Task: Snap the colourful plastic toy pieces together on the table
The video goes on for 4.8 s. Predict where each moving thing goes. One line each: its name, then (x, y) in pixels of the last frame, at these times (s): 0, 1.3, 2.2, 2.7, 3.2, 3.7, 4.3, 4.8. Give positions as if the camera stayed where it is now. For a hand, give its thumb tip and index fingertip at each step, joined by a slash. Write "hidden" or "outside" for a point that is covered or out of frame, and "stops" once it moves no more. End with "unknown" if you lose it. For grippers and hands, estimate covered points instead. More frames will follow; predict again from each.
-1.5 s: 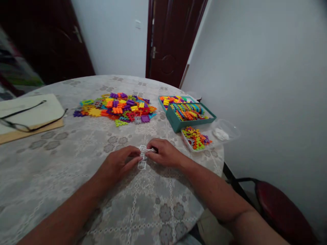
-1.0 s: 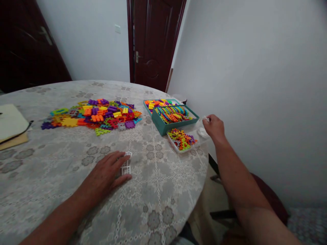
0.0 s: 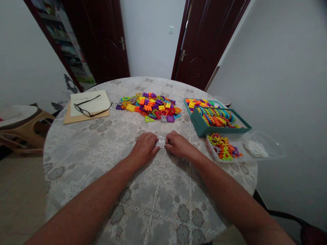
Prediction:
white lattice toy pieces: (161, 142) (160, 145) (160, 143) (159, 142) (157, 144) (162, 141) (164, 141) (255, 129)
left hand: (158, 147)/(158, 143) (158, 144)/(159, 144) (156, 147)/(159, 143) (155, 147)/(161, 143) (154, 149)/(156, 142) (150, 149)/(150, 148) (155, 145)/(152, 145) (156, 146)/(153, 146)
right hand: (167, 146)/(166, 144) (162, 144)/(160, 138) (162, 145)/(161, 139) (163, 146)/(159, 139) (159, 146)/(160, 146) (159, 144)/(159, 144) (161, 143)/(166, 146) (251, 128)/(252, 130)

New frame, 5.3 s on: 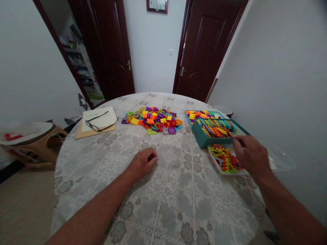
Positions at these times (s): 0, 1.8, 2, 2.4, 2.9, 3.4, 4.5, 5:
pile of colourful toy pieces: (153, 120) hidden hidden (159, 124) (165, 130) (165, 126) stops
purple square piece: (125, 121) (125, 121) (125, 121) (125, 121) (125, 121) (127, 129) hidden hidden
yellow gear piece: hidden hidden hidden hidden (156, 154) (146, 161) stops
yellow gear piece: hidden hidden hidden hidden hidden (157, 157) (172, 145) (177, 145)
right hand: (234, 142)/(231, 141) (165, 167)/(160, 166) (165, 167)/(159, 166) (164, 166)/(159, 166) (165, 166)/(158, 160) (160, 170)/(154, 163) (177, 151)/(175, 146) (181, 145)/(179, 140)

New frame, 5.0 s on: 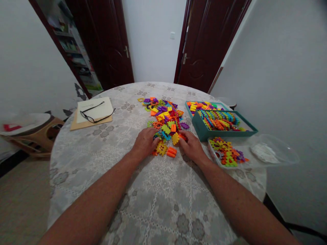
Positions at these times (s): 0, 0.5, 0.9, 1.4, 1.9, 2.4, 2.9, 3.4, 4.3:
orange ridged block: (172, 152) (172, 152) (172, 152) (169, 154) (177, 149) (200, 108) hidden hidden hidden
yellow gear piece: (162, 148) (163, 148) (165, 148) (166, 148) (161, 150) (161, 150) (161, 150) (158, 150) (168, 141)
yellow gear piece: (176, 138) (176, 139) (172, 140) (169, 138) (166, 135) (155, 128) (149, 127) (146, 126) (165, 140)
left hand: (157, 138)/(160, 132) (165, 145)/(167, 139) (167, 149)/(170, 140) (165, 148)/(165, 147) (163, 139)/(161, 141) (155, 130)/(153, 132) (148, 128)/(151, 123) (144, 128)/(145, 117) (162, 144)/(167, 142)
right hand: (180, 138)/(178, 133) (183, 134)/(179, 132) (174, 145)/(172, 134) (168, 157)/(166, 148) (176, 152)/(174, 148) (198, 112)/(197, 110) (204, 99)/(205, 96) (155, 157)/(153, 147) (167, 145)/(165, 138)

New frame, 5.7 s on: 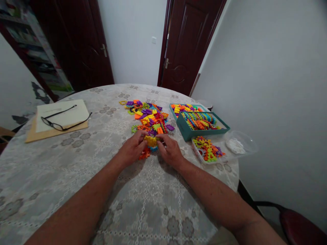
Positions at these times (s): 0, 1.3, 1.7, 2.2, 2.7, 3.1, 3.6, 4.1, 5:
orange gear piece: (144, 154) (144, 154) (144, 154) (144, 154) (144, 154) (153, 156) (153, 156) (154, 157) (154, 154)
green gear piece: hidden (140, 144) (140, 144) (140, 144) (140, 144) (140, 144) (140, 144) (144, 152) (142, 155)
left hand: (147, 142)/(149, 137) (139, 135)/(140, 134) (136, 135)/(137, 133) (134, 139)/(134, 134) (142, 153)/(143, 140) (141, 145)/(144, 140) (139, 141)/(140, 144) (147, 149)/(147, 141) (141, 152)/(143, 149)
right hand: (159, 142)/(155, 138) (212, 122)/(213, 120) (211, 127)/(209, 122) (213, 122)/(211, 118) (155, 159)/(152, 148) (159, 152)/(157, 148) (158, 155)/(155, 150) (156, 165)/(154, 151) (159, 163)/(156, 153)

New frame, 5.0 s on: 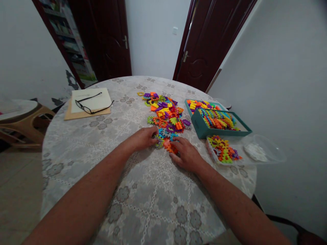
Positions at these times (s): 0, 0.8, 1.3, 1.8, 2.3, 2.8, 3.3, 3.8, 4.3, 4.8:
orange gear piece: (168, 145) (166, 146) (167, 148) (169, 149) (167, 149) (169, 149) (168, 149) (170, 146) (226, 117) hidden
blue gear piece: (174, 137) (174, 137) (174, 137) (177, 140) (169, 146) (170, 146) (169, 147) (173, 143) (229, 114) hidden
green gear piece: (159, 143) (166, 147) (166, 149) (167, 150) (166, 149) (168, 150) (167, 150) (172, 146) (225, 118) hidden
purple gear piece: hidden hidden hidden (173, 131) (173, 131) (173, 132) (173, 143) (172, 142) hidden hidden
left hand: (155, 141)/(157, 139) (160, 151)/(168, 148) (163, 152)/(167, 150) (162, 154)/(164, 151) (162, 153)/(167, 149) (163, 154)/(165, 150) (164, 153)/(166, 149) (165, 151)/(166, 145) (164, 151)/(164, 148) (164, 150)/(164, 148)
right hand: (171, 154)/(169, 144) (172, 147)/(172, 149) (172, 149)/(172, 152) (179, 145)/(177, 143) (175, 147)/(170, 148) (177, 142)/(170, 137) (177, 148)/(172, 142) (170, 152)/(169, 143) (223, 120)/(227, 117) (234, 122)/(239, 118)

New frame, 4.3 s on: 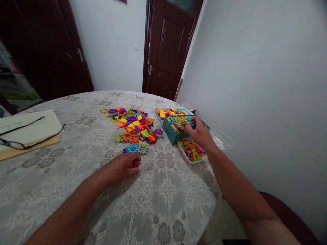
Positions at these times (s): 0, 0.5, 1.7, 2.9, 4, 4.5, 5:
blue toothed window piece: (132, 148) (132, 148) (132, 148) (135, 152) (138, 150) (147, 149) (140, 158)
grey gear piece: (143, 150) (143, 150) (143, 150) (143, 146) (143, 149) (146, 151) (140, 162)
left hand: (138, 171)/(138, 167) (138, 169)/(138, 167) (130, 164)/(131, 163) (132, 163)/(132, 157) (133, 158)/(139, 147) (127, 161)/(130, 156) (126, 161)/(128, 154)
right hand: (186, 126)/(189, 122) (197, 124)/(200, 120) (201, 124)/(198, 125) (148, 150)/(146, 150) (145, 149)/(143, 149) (147, 147)/(150, 148) (142, 158)/(142, 158)

